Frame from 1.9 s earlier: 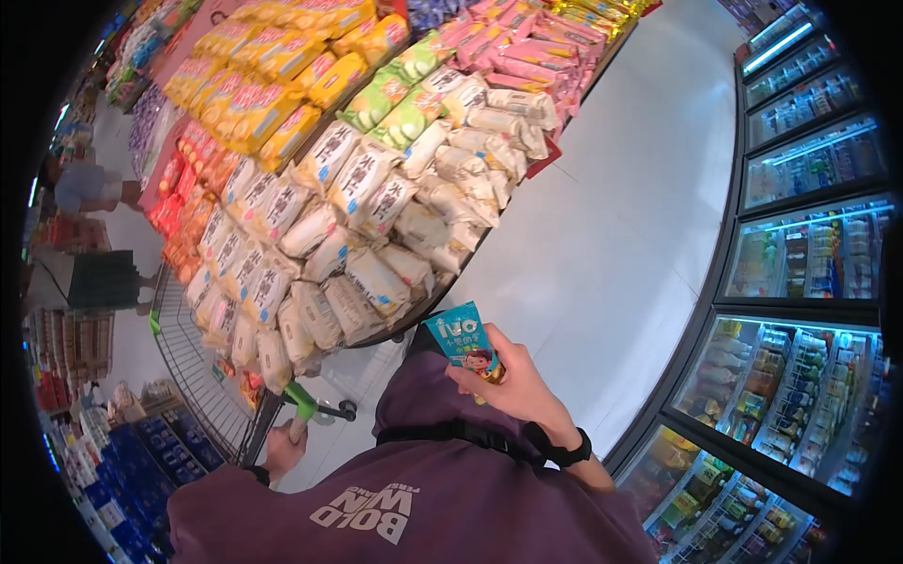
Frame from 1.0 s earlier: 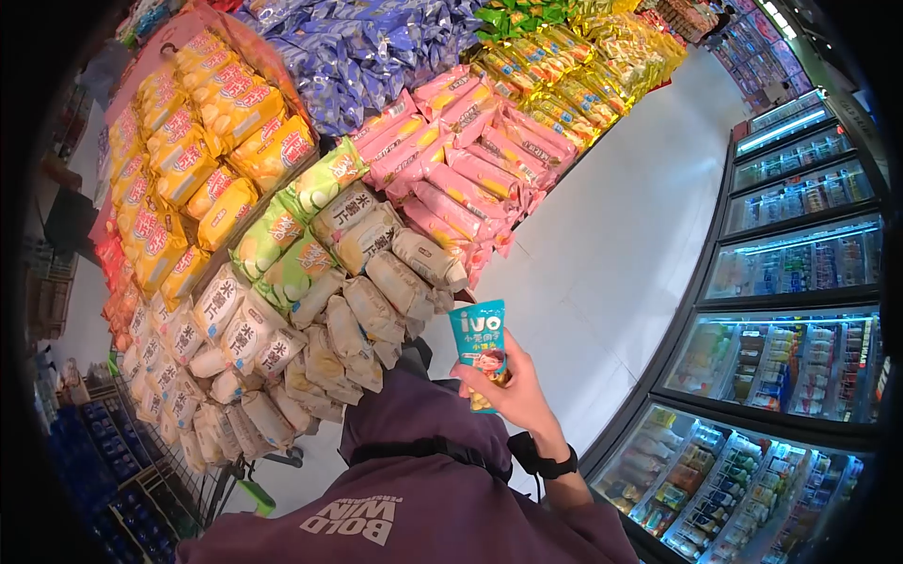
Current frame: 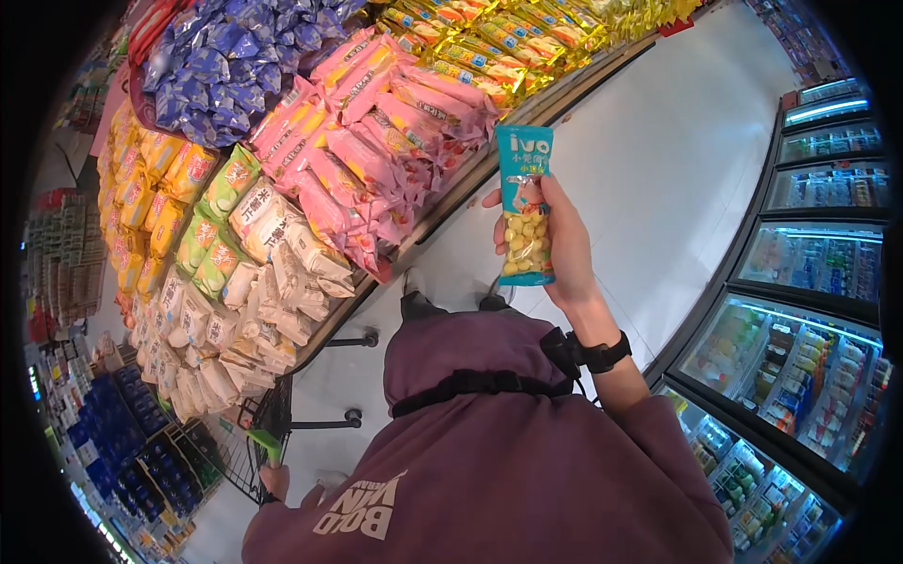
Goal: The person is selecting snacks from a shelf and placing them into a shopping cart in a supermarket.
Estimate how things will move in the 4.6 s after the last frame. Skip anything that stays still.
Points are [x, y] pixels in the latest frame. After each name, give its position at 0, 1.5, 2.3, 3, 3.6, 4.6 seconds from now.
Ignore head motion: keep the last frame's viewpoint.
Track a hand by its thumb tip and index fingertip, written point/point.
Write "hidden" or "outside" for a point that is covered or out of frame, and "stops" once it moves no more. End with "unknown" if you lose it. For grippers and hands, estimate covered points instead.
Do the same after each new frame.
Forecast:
teal ivo snack packet: [526, 206] [582, 65] outside outside outside outside
wire shopping cart with green corners: [247, 441] [334, 408] [397, 377] [474, 322] [432, 91] [432, 91]
left hand: [279, 466]/[276, 469] [366, 400]/[369, 408] [433, 348]/[435, 360] [489, 305]/[491, 323] [430, 175]/[431, 184] outside
right hand: [551, 175]/[503, 185] [590, 48]/[559, 52] outside outside outside outside

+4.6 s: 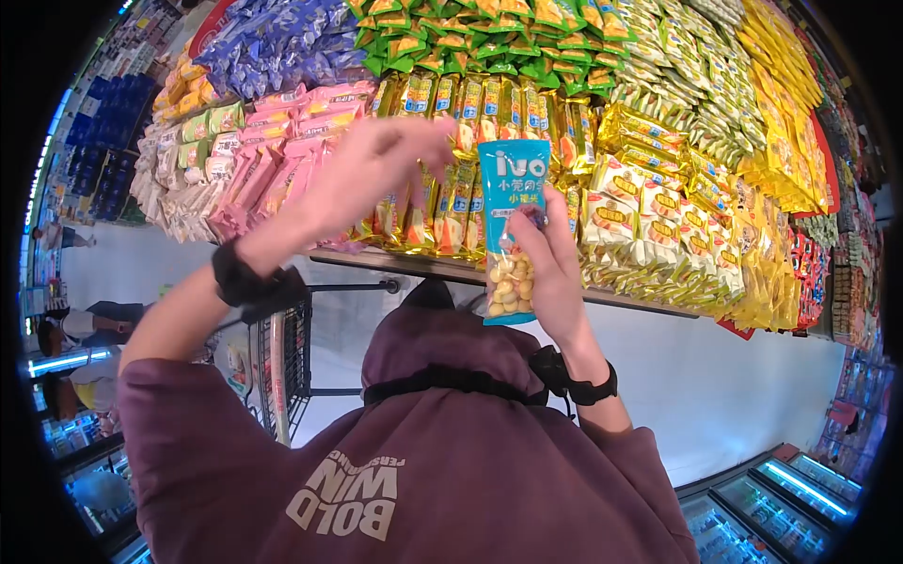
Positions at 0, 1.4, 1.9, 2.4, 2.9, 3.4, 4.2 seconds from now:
teal ivo snack packet: [514, 230] [376, 139] [371, 137] [375, 155] [363, 167] [359, 179] [384, 171]
left hand: [446, 128]/[447, 163] [339, 134]/[350, 116] [330, 121]/[349, 112] [348, 150]/[348, 142] [330, 188]/[322, 171] [319, 203]/[320, 181] [356, 180]/[364, 164]
right hand: [514, 216]/[511, 192] [401, 155]/[437, 118] [399, 159]/[413, 133] [413, 140]/[427, 135] [396, 194]/[394, 170] [391, 204]/[392, 184] [348, 195]/[385, 157]

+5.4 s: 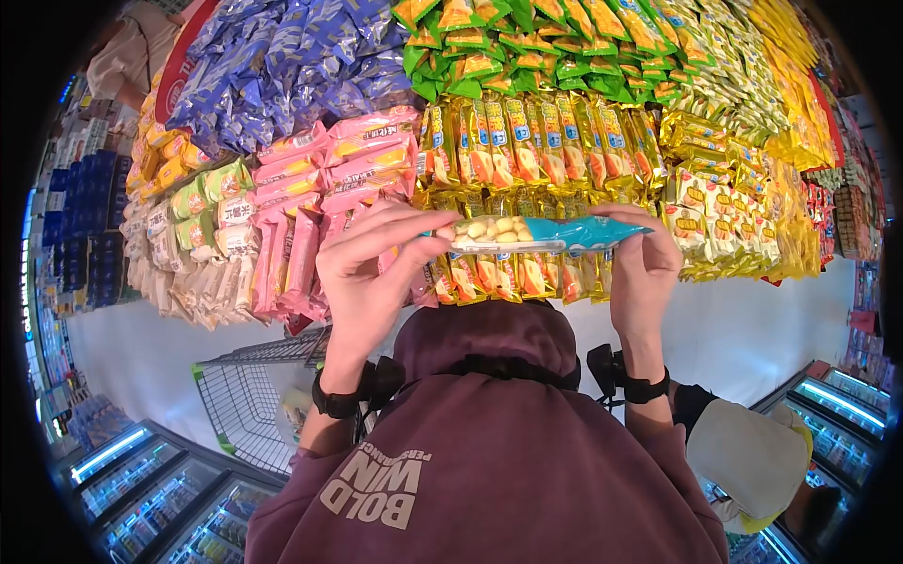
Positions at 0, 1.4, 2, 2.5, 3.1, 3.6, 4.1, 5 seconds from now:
teal ivo snack packet: [536, 234] [519, 227] [475, 254] [552, 232] [640, 218] [586, 241] [499, 260] [486, 319]
wire shopping cart with green corners: [262, 399] [262, 399] [262, 399] [262, 399] [262, 399] [262, 399] [262, 399] [287, 439]
left hand: [446, 245]/[446, 218] [518, 282]/[506, 245] [499, 254]/[481, 236] [480, 195]/[505, 194] [583, 187]/[593, 186] [535, 208]/[549, 206] [451, 225]/[479, 218] [373, 363]/[354, 369]
right hand: [621, 236]/[608, 217] [534, 239]/[550, 186] [510, 289]/[511, 226] [593, 263]/[601, 206] [669, 246]/[676, 199] [621, 269]/[621, 216] [519, 292]/[511, 234] [516, 351]/[499, 292]

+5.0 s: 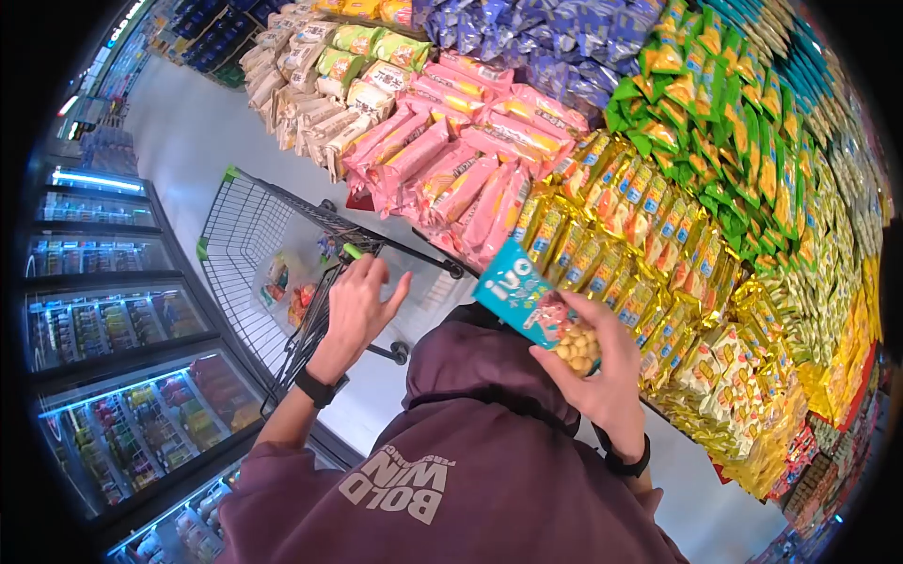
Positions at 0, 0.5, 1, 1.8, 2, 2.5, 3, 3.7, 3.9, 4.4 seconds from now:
teal ivo snack packet: [539, 310] [550, 377] [506, 394] [351, 311] [332, 284] hidden hidden hidden hidden hidden
wire shopping cart with green corners: [279, 278] [314, 284] [318, 297] [295, 305] [287, 312] [323, 303] stops
left hand: [401, 278]/[383, 270] [376, 296]/[360, 301] [391, 316]/[383, 316] [453, 372]/[457, 359] [397, 363]/[396, 356] [343, 296]/[344, 293] [348, 297]/[349, 303] [349, 296]/[349, 303] [350, 297]/[350, 306] [323, 296]/[328, 302]
right hand: [538, 352]/[567, 297] [552, 407]/[570, 364] [521, 415]/[524, 375] [376, 321]/[366, 303] [344, 287]/[345, 278] [367, 272]/[372, 271] [375, 285]/[377, 285] [375, 296]/[377, 294] [372, 295]/[374, 293] [363, 289]/[362, 285]

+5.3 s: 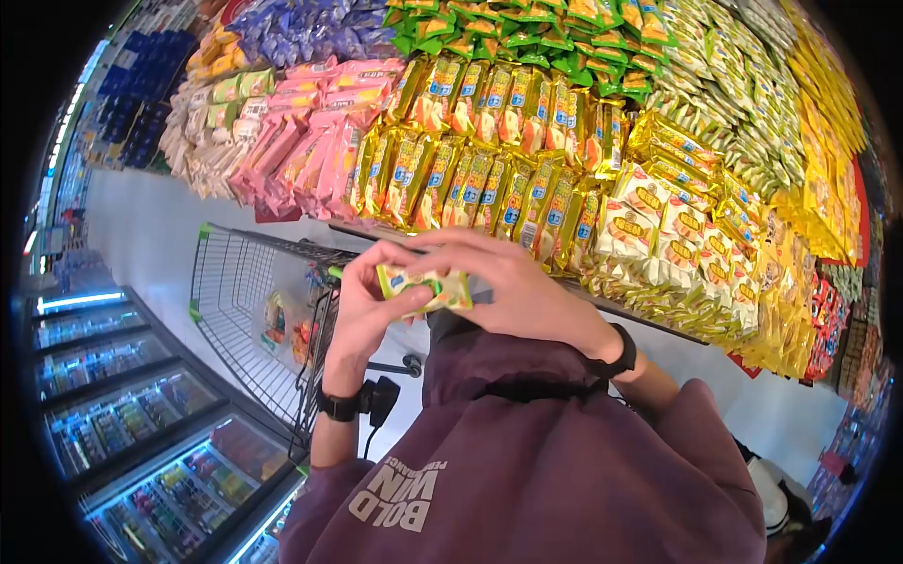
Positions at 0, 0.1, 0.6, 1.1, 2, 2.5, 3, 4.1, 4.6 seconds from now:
green and white pineapple cake packet: [425, 289] [450, 263] [564, 254] [582, 261] [625, 235] [638, 256] [632, 277] [665, 274] [655, 271]
left hand: [427, 292]/[414, 264] [461, 274]/[441, 244] [520, 229]/[533, 233] [541, 232]/[542, 254] [585, 230]/[579, 265] [641, 263]/[631, 220] [615, 279]/[629, 269] [641, 256]/[645, 234] [650, 290]/[648, 259]
right hand: [455, 295]/[418, 271] [510, 278]/[477, 231] [590, 249]/[587, 222] [617, 235]/[607, 254] [660, 246]/[650, 271] [657, 271]/[658, 271] [645, 281]/[657, 265] [656, 289]/[675, 265] [655, 284]/[671, 257]

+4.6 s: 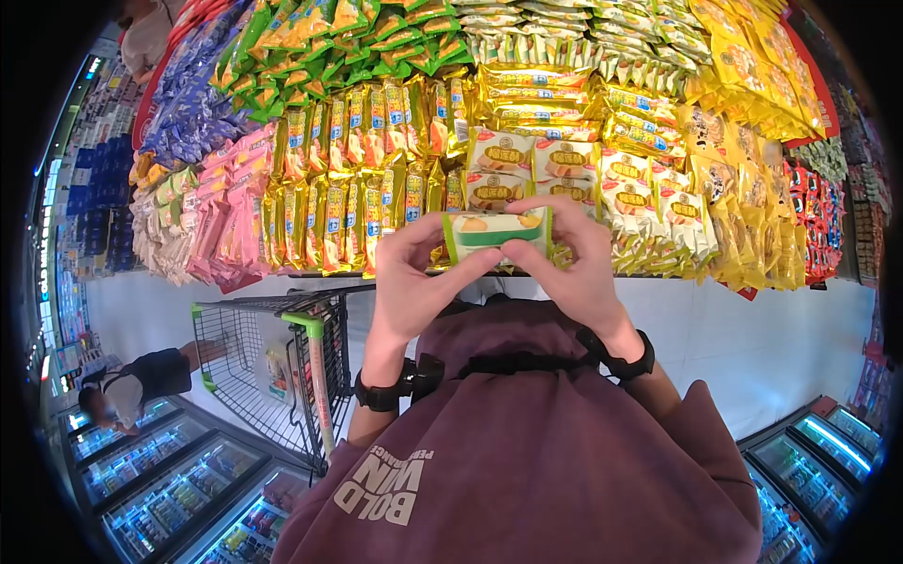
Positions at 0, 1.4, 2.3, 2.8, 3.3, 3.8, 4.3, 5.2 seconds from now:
green and white pineapple cake packet: [497, 234] [481, 260] [648, 189] [693, 19] [696, 14] [701, 16] [700, 19] [716, 25]
left hand: [494, 257]/[484, 224] [465, 278]/[469, 263] [600, 231]/[611, 184] [704, 117]/[702, 61] [680, 39]/[697, 15] [682, 32]/[700, 14] [682, 32]/[701, 16] [720, 168]/[739, 141]
right hand: [503, 247]/[515, 210] [488, 286]/[493, 253] [668, 209]/[659, 159] [698, 37]/[688, 8] [707, 38]/[707, 28] [717, 36]/[717, 27] [715, 38]/[711, 25] [764, 91]/[760, 64]

